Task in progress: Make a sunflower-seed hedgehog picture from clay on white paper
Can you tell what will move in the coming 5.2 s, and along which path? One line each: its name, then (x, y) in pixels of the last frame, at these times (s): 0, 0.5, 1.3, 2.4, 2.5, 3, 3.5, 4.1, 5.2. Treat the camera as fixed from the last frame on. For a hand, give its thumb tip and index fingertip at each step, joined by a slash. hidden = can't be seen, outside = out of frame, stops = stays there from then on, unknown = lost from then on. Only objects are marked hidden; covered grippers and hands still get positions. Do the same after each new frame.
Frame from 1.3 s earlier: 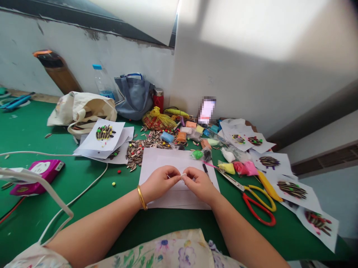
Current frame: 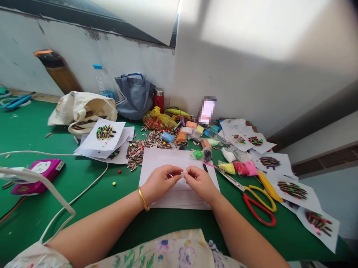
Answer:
small white clay piece: (183, 173) (183, 172) (185, 171) (181, 177) (180, 177) (181, 177) (180, 172) (180, 174) (176, 178)
left hand: (182, 176)/(184, 173) (182, 176)/(182, 171) (182, 175)/(183, 173) (181, 178)/(181, 177) (180, 178)/(180, 177) (180, 178)/(181, 179) (176, 171)/(178, 171) (177, 182)/(178, 178) (174, 182)/(173, 180)
right hand: (184, 175)/(185, 179) (185, 175)/(185, 178) (185, 173)/(185, 175) (181, 178)/(182, 180) (181, 178)/(182, 180) (181, 178)/(181, 180) (184, 172)/(183, 172) (183, 173)/(182, 171) (181, 175)/(177, 176)

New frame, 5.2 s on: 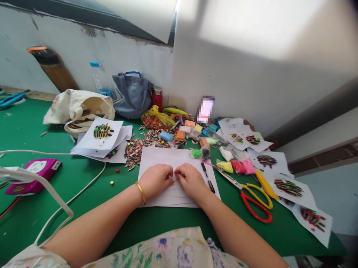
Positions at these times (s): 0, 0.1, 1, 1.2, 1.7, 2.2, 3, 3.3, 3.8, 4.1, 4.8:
left hand: (172, 181)/(171, 179) (172, 181)/(171, 179) (170, 172)/(174, 169) (169, 170)/(173, 169) (175, 182)/(172, 176) (174, 177)/(172, 176) stops
right hand: (179, 174)/(175, 175) (179, 173)/(175, 174) (178, 183)/(176, 179) (176, 181)/(175, 180) (186, 171)/(180, 169) (182, 171)/(179, 172) (182, 171)/(177, 171) (182, 171)/(177, 171) (184, 173)/(176, 169) (183, 174)/(175, 170) (187, 176)/(178, 171)

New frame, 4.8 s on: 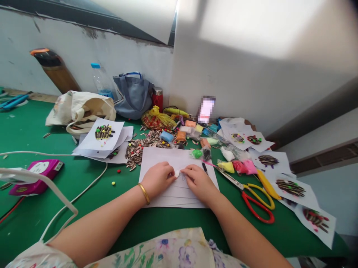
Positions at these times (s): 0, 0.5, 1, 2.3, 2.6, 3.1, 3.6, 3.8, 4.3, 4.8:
left hand: (175, 177)/(173, 177) (175, 178)/(173, 178) (178, 179)/(178, 171) stops

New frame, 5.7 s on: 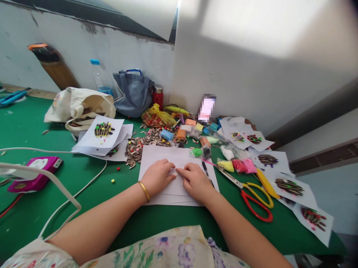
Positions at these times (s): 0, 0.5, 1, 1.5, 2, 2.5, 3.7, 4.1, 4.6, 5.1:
left hand: (174, 175)/(175, 170) (173, 174)/(171, 175) (173, 174)/(172, 175) (172, 174)/(171, 175) (170, 173)/(172, 174) (168, 175)/(168, 174) (172, 176)/(171, 175) (172, 175)/(171, 175) (169, 174)/(170, 176) (172, 176)/(172, 175)

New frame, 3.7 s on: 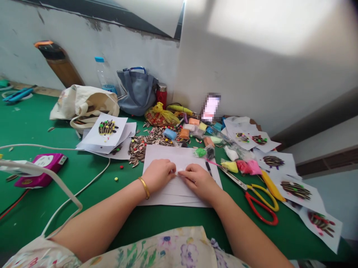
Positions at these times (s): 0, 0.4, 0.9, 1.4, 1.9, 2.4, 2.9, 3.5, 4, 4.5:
left hand: (175, 175)/(174, 175) (175, 174)/(174, 175) (172, 174)/(173, 175) (175, 176)/(176, 174) (175, 175)/(176, 174) (179, 177)/(174, 173) (180, 176)/(174, 172) (172, 162)/(172, 157) (173, 167)/(181, 164) (172, 169)/(177, 164)
right hand: (185, 178)/(178, 174) (185, 179)/(177, 173) (185, 180)/(175, 175) (187, 175)/(179, 170) (188, 178)/(178, 174) (190, 173)/(185, 160) (191, 172)/(184, 161) (192, 172)/(187, 162) (205, 165)/(206, 164) (214, 165)/(213, 165)

